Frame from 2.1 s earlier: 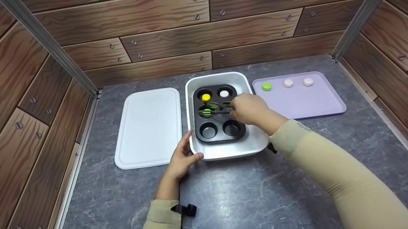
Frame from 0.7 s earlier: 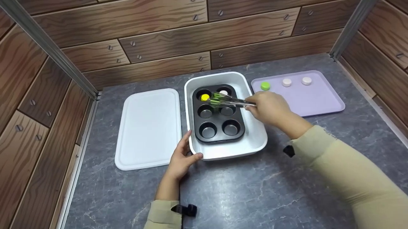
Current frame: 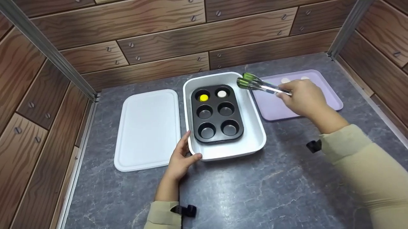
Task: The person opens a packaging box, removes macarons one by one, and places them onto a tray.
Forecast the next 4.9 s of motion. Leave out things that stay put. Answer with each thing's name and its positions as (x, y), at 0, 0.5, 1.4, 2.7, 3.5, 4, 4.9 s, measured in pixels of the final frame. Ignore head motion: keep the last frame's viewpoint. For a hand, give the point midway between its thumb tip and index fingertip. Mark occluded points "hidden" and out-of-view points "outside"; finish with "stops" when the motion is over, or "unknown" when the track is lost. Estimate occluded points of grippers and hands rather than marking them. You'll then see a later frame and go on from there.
metal tongs: (267, 87) (291, 94) (295, 107) (293, 108) (254, 86) (239, 92) (236, 94)
green macaron: (246, 81) (268, 88) (274, 104) (271, 106) stops
right hand: (281, 95) (304, 101) (308, 114) (306, 115) (268, 95) (253, 100) (249, 102)

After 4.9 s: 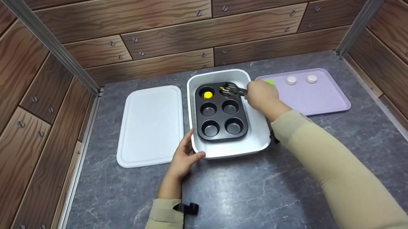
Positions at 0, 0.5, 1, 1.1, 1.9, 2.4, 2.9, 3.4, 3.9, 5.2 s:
metal tongs: (241, 92) (242, 89) (249, 87) (252, 88) (288, 92) (313, 101) (316, 106) (317, 109) (309, 99) (235, 91)
pale pink macaron: (226, 91) (227, 86) (233, 83) (235, 82) (270, 83) (294, 91) (298, 100) stops
right hand: (254, 100) (256, 98) (263, 99) (265, 99) (302, 104) (326, 115) (330, 119) (331, 122) (321, 112) (246, 99)

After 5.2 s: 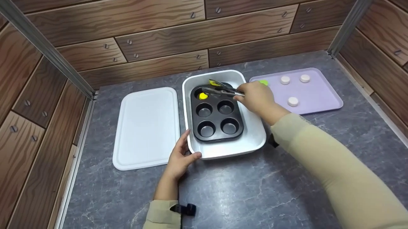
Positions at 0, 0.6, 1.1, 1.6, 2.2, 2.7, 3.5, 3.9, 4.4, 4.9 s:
metal tongs: (229, 92) (218, 91) (209, 93) (215, 94) (221, 92) (234, 82) (299, 66) (326, 69) (337, 80) (336, 95)
yellow macaron: (203, 96) (203, 96) (203, 95) (203, 94) (206, 91) (216, 77) (276, 59) (304, 61) (318, 74) (318, 92)
right hand: (241, 99) (230, 99) (223, 100) (227, 104) (234, 102) (248, 93) (309, 76) (338, 77) (349, 91) (348, 105)

